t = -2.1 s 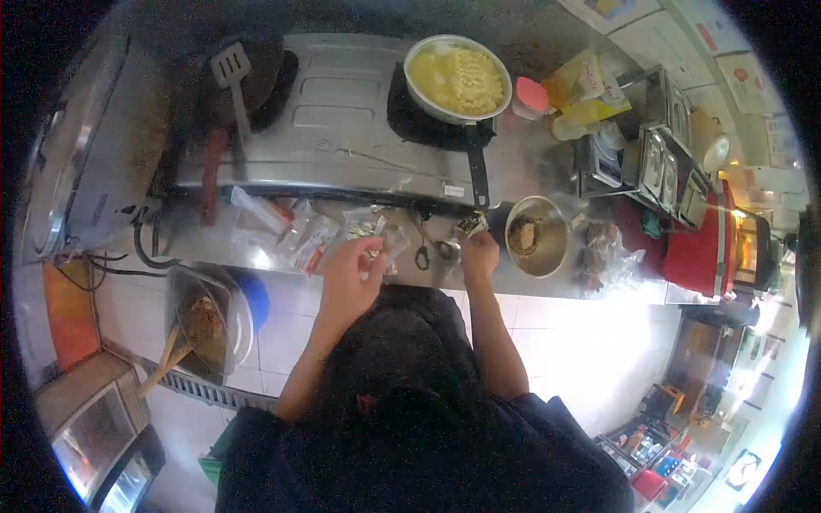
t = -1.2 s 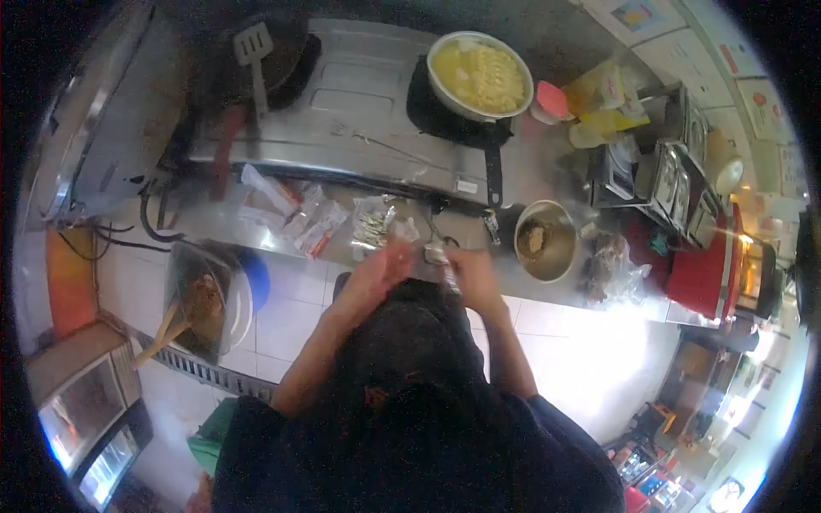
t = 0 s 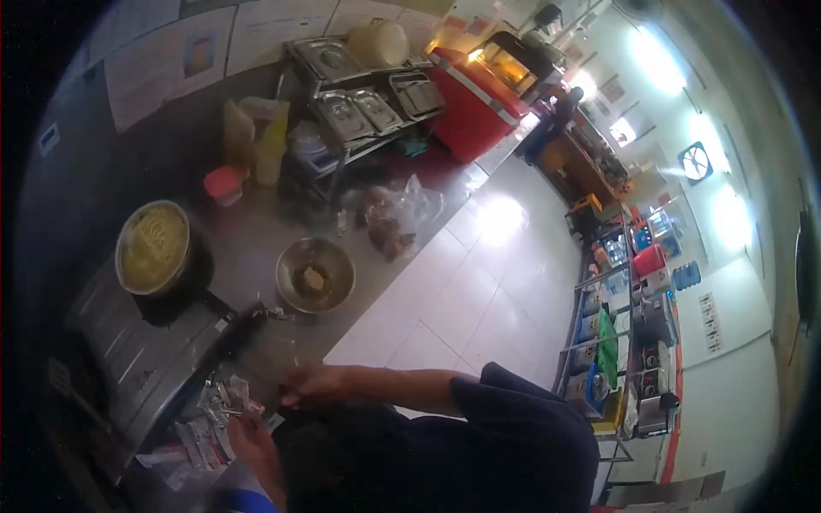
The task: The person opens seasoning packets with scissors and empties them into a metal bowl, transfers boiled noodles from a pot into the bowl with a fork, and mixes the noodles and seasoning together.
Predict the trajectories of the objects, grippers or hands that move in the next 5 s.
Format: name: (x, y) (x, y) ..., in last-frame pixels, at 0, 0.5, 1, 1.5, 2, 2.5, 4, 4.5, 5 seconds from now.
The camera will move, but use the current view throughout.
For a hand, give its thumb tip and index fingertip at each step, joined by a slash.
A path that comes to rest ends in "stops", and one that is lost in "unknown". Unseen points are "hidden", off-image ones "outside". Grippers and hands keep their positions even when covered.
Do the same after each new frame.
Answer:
silver foil seasoning packet: (235, 395) (226, 384) (232, 390) (248, 387) (261, 389) (262, 396) (314, 266) stops
black-handled scissors: (278, 404) (269, 396) (264, 401) (254, 391) (276, 386) (282, 363) (269, 354) stops
left hand: (230, 421)/(230, 401) (238, 395)/(232, 388) (248, 397)/(236, 389) (260, 393)/(250, 383) (286, 406)/(279, 401) (256, 406)/(256, 398) (305, 278)/(303, 267) (311, 277)/(309, 267) (316, 275)/(308, 269)
right hand: (289, 405)/(286, 399) (294, 417)/(300, 380) (283, 418)/(291, 383) (273, 417)/(287, 386) (283, 404)/(290, 386) (299, 363)/(300, 352) (327, 260)/(326, 258) (327, 258)/(322, 257) (324, 264)/(317, 260)

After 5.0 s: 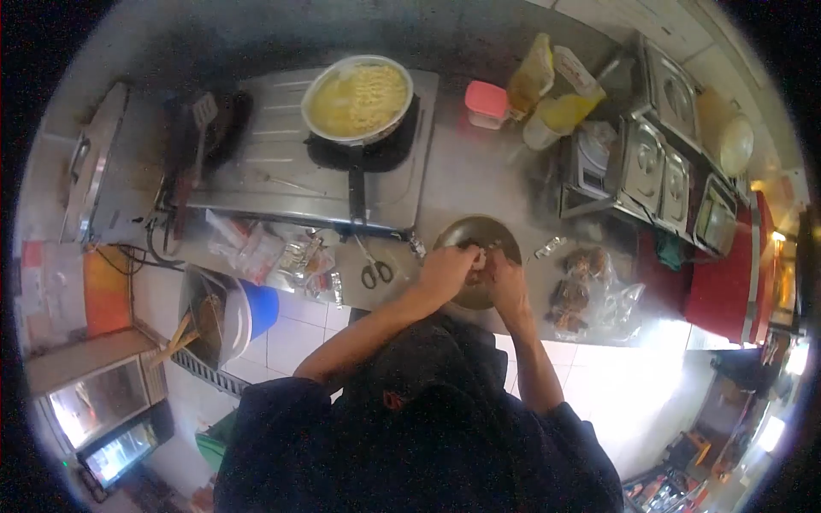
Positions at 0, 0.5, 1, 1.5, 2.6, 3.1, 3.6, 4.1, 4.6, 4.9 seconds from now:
silver foil seasoning packet: (478, 260) (475, 261) (298, 274) hidden hidden hidden hidden hidden hidden hidden
metal fork: (290, 183) (290, 183) (290, 183) hidden (468, 195) (413, 196) (448, 218) (435, 194) (448, 202) (422, 171)
saucepan with black handle: (358, 100) (358, 100) (358, 100) (358, 100) (358, 100) (358, 100) (350, 96) (353, 110) (351, 124) (347, 139)
yellow boiled noodles: (375, 97) (375, 97) (375, 97) (375, 97) (375, 97) (375, 97) (363, 95) (363, 109) (364, 127) (359, 142)
left hand: (470, 268)/(471, 255) (466, 272)/(468, 257) (292, 280)/(289, 275) (288, 280)/(280, 262) (347, 241)/(334, 236) (333, 180)/(343, 186) (312, 170)/(334, 185) (307, 189)/(319, 207) (300, 206)/(317, 223) (308, 230)/(316, 238)
right hand: (486, 268)/(487, 258) (485, 264)/(487, 253) (375, 266)/(369, 248) (287, 191)/(288, 180) (458, 232)/(463, 216) (436, 242)/(442, 227) (464, 263)/(472, 255) (458, 248)/(463, 240) (466, 253)/(474, 243) (454, 223)/(466, 209)

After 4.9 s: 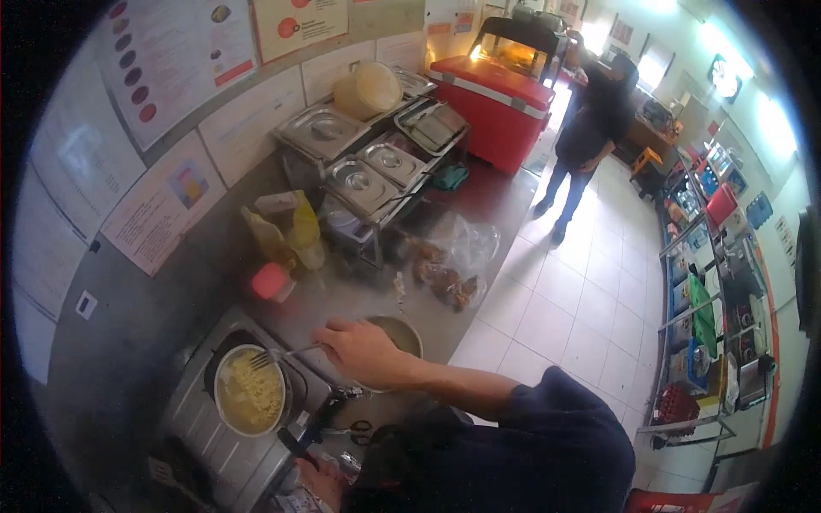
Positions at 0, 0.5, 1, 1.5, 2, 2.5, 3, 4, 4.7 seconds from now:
metal fork: (290, 353) (239, 366) (257, 383) (272, 383) (328, 372) (383, 339) (389, 300) hidden (408, 363)
saucepan with black handle: (251, 391) (255, 391) (257, 391) (267, 396) (317, 398) (380, 400) (388, 409) (392, 386) (388, 383)
yellow boiled noodles: (258, 385) (255, 386) (252, 390) (253, 403) (306, 398) (369, 388) (373, 350) (395, 384) (396, 390)
left hand: (301, 454)/(311, 453) (305, 459)/(324, 455) (309, 461)/(332, 458) (321, 468)/(340, 464) (380, 469)/(397, 465) (463, 428)/(474, 419) (474, 423)/(481, 414) (477, 413)/(486, 407) (472, 407)/(481, 401)
right hand: (328, 351)/(324, 340) (254, 361)/(247, 353) (266, 381)/(266, 378) (283, 379)/(282, 373) (340, 361)/(340, 356) (388, 328)/(383, 323) (398, 290)/(392, 287) (375, 357)/(371, 357) (407, 351)/(402, 351)

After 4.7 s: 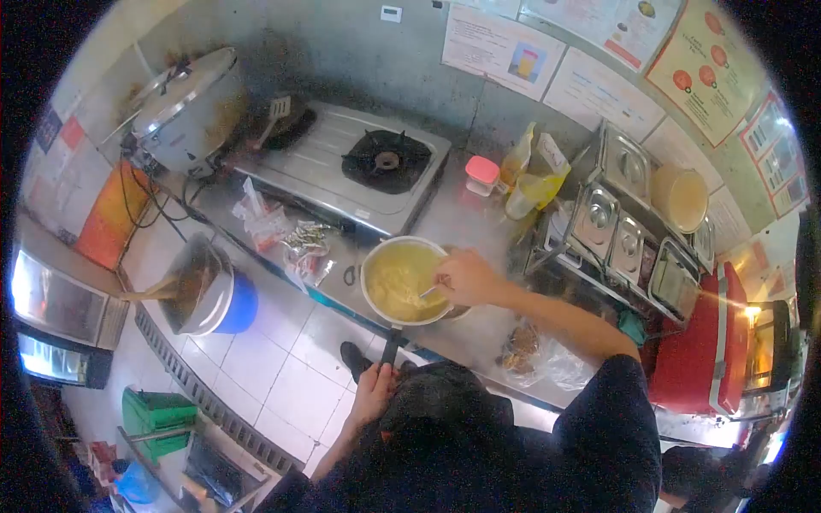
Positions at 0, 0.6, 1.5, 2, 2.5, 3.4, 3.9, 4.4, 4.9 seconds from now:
metal fork: (431, 291) (467, 270) (479, 254) (448, 271) (416, 288) (462, 269) (498, 260) (468, 256) (431, 251)
saucepan with black handle: (408, 281) (399, 281) (397, 290) (401, 288) (402, 287) (406, 283) (375, 278) (406, 289) (412, 288)
yellow boiled noodles: (402, 285) (424, 282) (440, 275) (441, 287) (403, 296) (470, 295) (472, 286) stops
left hand: (388, 364)/(395, 376) (380, 366)/(388, 378) (378, 375)/(386, 387) (381, 374)/(388, 384) (383, 373)/(390, 383) (382, 364)/(386, 373) (354, 359)/(346, 360) (383, 374)/(379, 384) (396, 373)/(404, 383)
right hand: (443, 289)/(442, 284) (476, 274)/(475, 268) (499, 251)/(497, 246) (426, 246)/(422, 241) (436, 281)/(429, 277) (482, 270)/(483, 266) (513, 264)/(513, 260) (503, 257)/(499, 251) (452, 254)/(449, 249)

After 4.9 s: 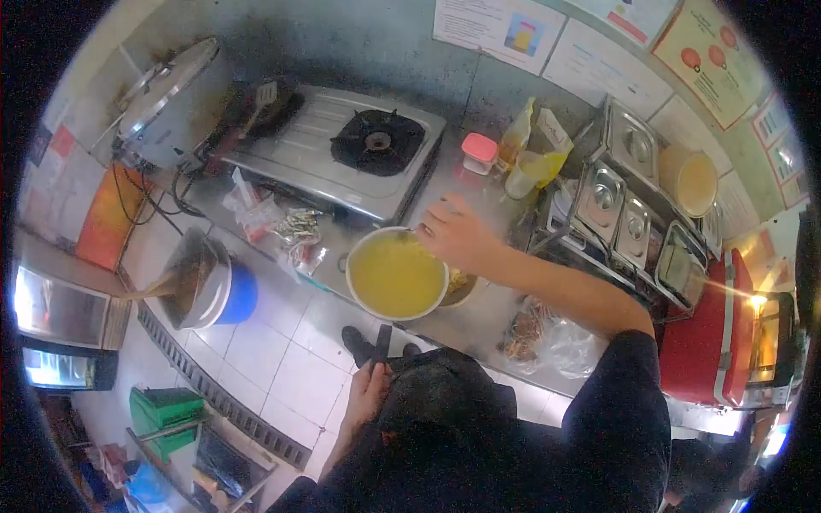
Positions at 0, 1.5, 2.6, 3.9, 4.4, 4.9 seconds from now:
metal fork: (412, 235) (474, 225) (478, 245) (431, 267) (494, 247) (460, 261)
saucepan with black handle: (396, 273) (387, 270) (392, 264) (384, 270) (373, 273) (376, 269)
yellow boiled noodles: (455, 282) (455, 282) (452, 266) (444, 271) stops
left hand: (381, 363)/(390, 372) (372, 361)/(380, 370) (376, 356)/(384, 366) (372, 362)/(378, 371) (362, 364)/(370, 373) (360, 362)/(369, 371)
right hand: (435, 237)/(431, 231) (498, 223)/(494, 217) (504, 237)/(498, 233) (459, 257)/(451, 252) (516, 250)/(512, 244) (482, 257)/(479, 253)

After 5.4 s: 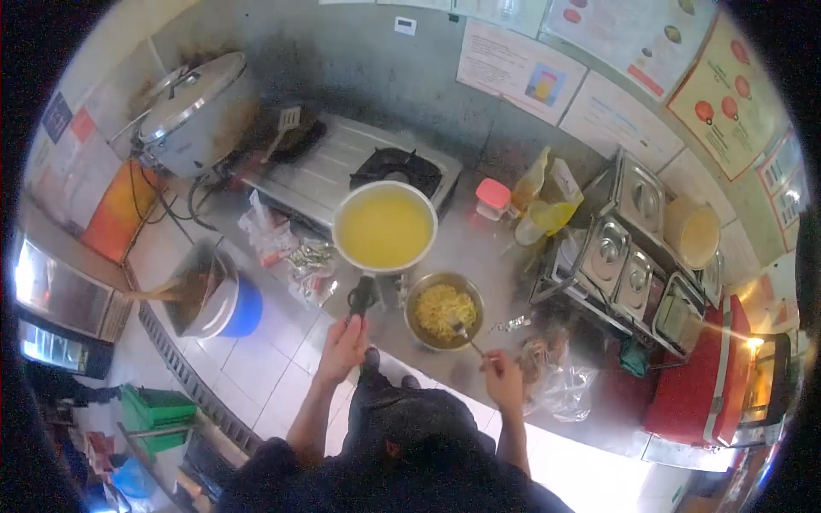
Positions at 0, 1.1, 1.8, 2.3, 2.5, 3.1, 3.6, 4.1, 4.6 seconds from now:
metal fork: (472, 344) (471, 317) (451, 329) (449, 320) (477, 309) (471, 325) (465, 329) (471, 324) (464, 324)
saucepan with black handle: (384, 227) (397, 157) stops
left hand: (357, 315)/(365, 330) (353, 204)/(371, 223) (401, 303)/(402, 304) (404, 304)/(403, 304) (405, 302)/(404, 303) (406, 304)/(405, 304) (409, 301)/(409, 302) (411, 300)/(411, 303) (403, 304)/(402, 306)
right hand: (487, 363)/(488, 359) (486, 327)/(490, 335) (455, 332)/(463, 337) (448, 326)/(456, 332) (487, 311)/(492, 319) (469, 327)/(475, 335) (460, 328)/(471, 330) (463, 324)/(472, 333) (460, 321)/(469, 327)

